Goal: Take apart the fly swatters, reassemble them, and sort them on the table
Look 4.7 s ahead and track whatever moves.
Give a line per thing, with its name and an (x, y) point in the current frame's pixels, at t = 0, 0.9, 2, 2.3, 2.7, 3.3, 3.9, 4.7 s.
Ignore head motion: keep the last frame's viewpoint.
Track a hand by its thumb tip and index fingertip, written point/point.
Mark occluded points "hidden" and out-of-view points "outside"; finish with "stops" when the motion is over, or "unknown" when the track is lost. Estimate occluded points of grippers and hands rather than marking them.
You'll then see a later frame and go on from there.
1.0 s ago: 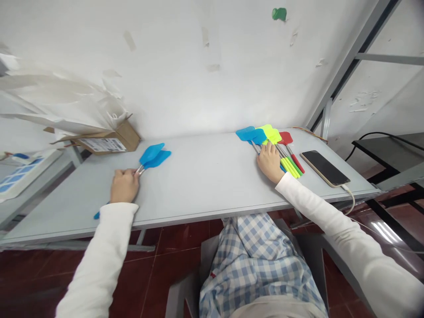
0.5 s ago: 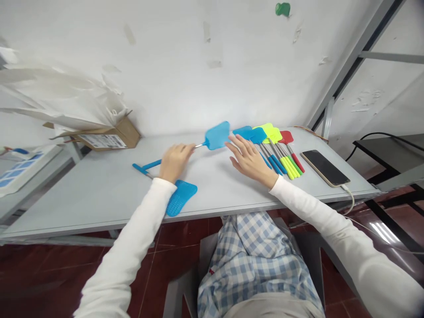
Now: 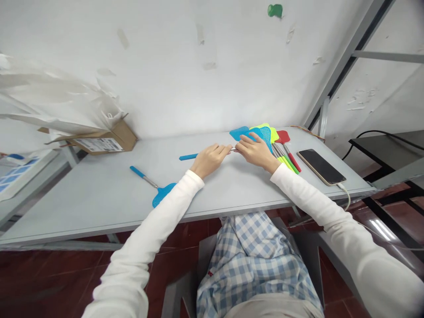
blue fly swatter: (232, 148) (245, 141) (222, 143) (221, 148) (224, 147) (226, 144) (213, 148) (219, 147)
left hand: (229, 152)/(230, 149) (223, 152)/(224, 149) (172, 155)/(174, 152) (181, 160)/(182, 159) (204, 155)/(201, 153) (212, 153)/(209, 150) (209, 153)/(208, 153) (228, 151)/(226, 148)
right hand: (236, 150)/(237, 150) (239, 151)/(245, 147) (280, 125)/(287, 137) (269, 135)/(276, 144) (243, 137)/(253, 148) (250, 133)/(241, 133) (255, 149)/(261, 150) (237, 144)/(237, 151)

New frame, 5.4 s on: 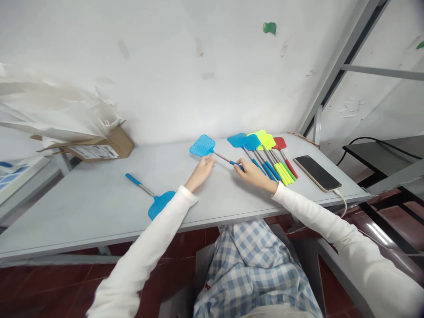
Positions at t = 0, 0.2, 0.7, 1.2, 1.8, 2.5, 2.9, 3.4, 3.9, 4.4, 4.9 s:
blue fly swatter: (217, 155) (236, 154) (238, 155) (248, 159) stops
blue fly swatter: (150, 193) (150, 193) (152, 193) (175, 166) (225, 156) (231, 155) (234, 163) (222, 153) (222, 159) (233, 156) (223, 159)
left hand: (213, 157)/(215, 158) (167, 178)/(177, 168) (144, 190)/(149, 184) (167, 174)/(164, 173) (218, 160)/(218, 157) (203, 163)/(203, 162) (194, 172)/(194, 172) (175, 165)/(175, 164) (189, 167)/(188, 166) (216, 163)/(214, 163) (207, 164)/(204, 164)
right hand: (235, 166)/(236, 166) (245, 166)/(247, 166) (247, 163)/(250, 158) (249, 164)/(250, 160) (232, 159)/(227, 153) (253, 150)/(249, 145) (257, 158)/(260, 157) (264, 137)/(272, 141) (255, 143)/(265, 149) (236, 151)/(243, 154) (254, 154)/(258, 153)

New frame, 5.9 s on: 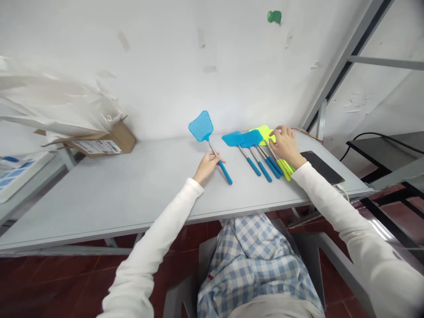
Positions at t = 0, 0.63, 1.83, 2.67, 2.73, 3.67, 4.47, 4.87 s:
blue fly swatter: (252, 155) (252, 155) (201, 155) (145, 164) (140, 165) (134, 169) stops
blue fly swatter: (211, 148) (241, 153) (193, 158) (140, 165) (136, 167) (130, 171) stops
bunch of colorful fly swatters: (266, 153) (266, 153) (219, 155) (161, 164) (154, 164) (151, 166) stops
red fly swatter head: (283, 137) (283, 137) (241, 141) (185, 146) (180, 147) (177, 148) stops
red-grip metal swatter handle: hidden hidden (243, 170) (178, 175) (173, 175) (174, 169) stops
left hand: (219, 156)/(220, 154) (245, 156)/(243, 155) (249, 163)/(249, 152) (182, 165)/(185, 157) (177, 166)/(180, 158) (223, 155)/(222, 147) (216, 147)/(218, 142) unknown
right hand: (271, 138)/(271, 134) (277, 147)/(278, 145) (258, 145)/(255, 145) (258, 151)/(254, 153) (258, 151)/(254, 153) (258, 145)/(254, 141) (258, 137)/(255, 131) unknown

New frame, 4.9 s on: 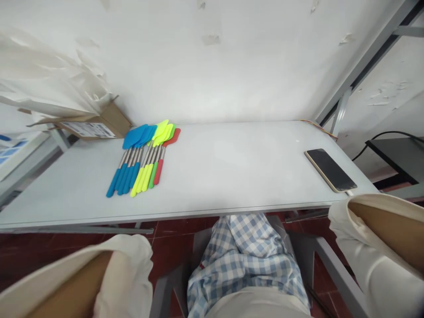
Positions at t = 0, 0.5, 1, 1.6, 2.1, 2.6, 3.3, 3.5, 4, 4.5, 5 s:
red fly swatter head: (174, 135) (174, 135) (174, 135) (183, 136) (242, 143) (262, 141) (258, 134) (264, 133) (266, 130) (254, 130) (246, 127)
red-grip metal swatter handle: (160, 167) (160, 167) (160, 167) (173, 167) (217, 158) (220, 146) (216, 148) (215, 148) (218, 150) (234, 177) (230, 185)

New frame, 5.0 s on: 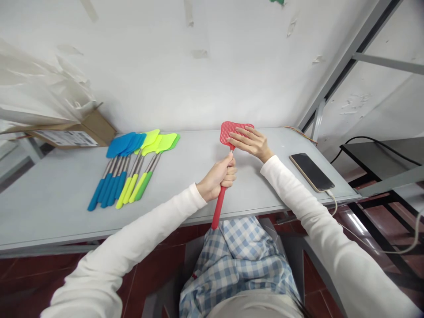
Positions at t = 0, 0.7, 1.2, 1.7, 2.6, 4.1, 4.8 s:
red fly swatter head: (236, 134) (234, 128) (236, 130) (234, 141) (258, 131) (250, 151) (252, 144)
red-grip metal swatter handle: (222, 192) (221, 197) (213, 202) (203, 167) (222, 205) (209, 161) (213, 161)
left hand: (239, 148)/(230, 166) (234, 150)/(225, 171) (231, 157)/(218, 176) (221, 157)/(220, 159) (248, 171)/(232, 187) (205, 166)/(204, 164) (228, 154)/(225, 154)
right hand: (232, 143)/(226, 141) (229, 138)/(225, 134) (233, 137)/(228, 136) (227, 159)/(221, 148) (261, 143)/(258, 145) (258, 151)/(259, 155) (235, 152)/(233, 153)

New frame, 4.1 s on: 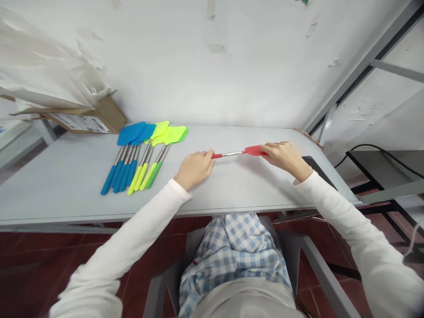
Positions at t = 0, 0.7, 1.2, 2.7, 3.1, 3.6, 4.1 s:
red fly swatter head: (257, 150) (259, 142) (262, 138) (263, 111) (252, 129) (258, 126) (251, 124)
red-grip metal swatter handle: (216, 156) (219, 156) (218, 148) (227, 158) (213, 182) (234, 179) (233, 182)
left hand: (214, 161)/(212, 160) (235, 152)/(232, 152) (230, 148)/(234, 146) (241, 145)/(233, 153) (244, 146)/(242, 151) (255, 136)/(254, 142) (249, 135)/(247, 139)
right hand: (266, 151)/(267, 155) (242, 150)/(240, 151) (245, 145)/(239, 146) (257, 121)/(249, 120) (248, 136)/(239, 135) (255, 130)/(249, 132) (250, 126)/(243, 127)

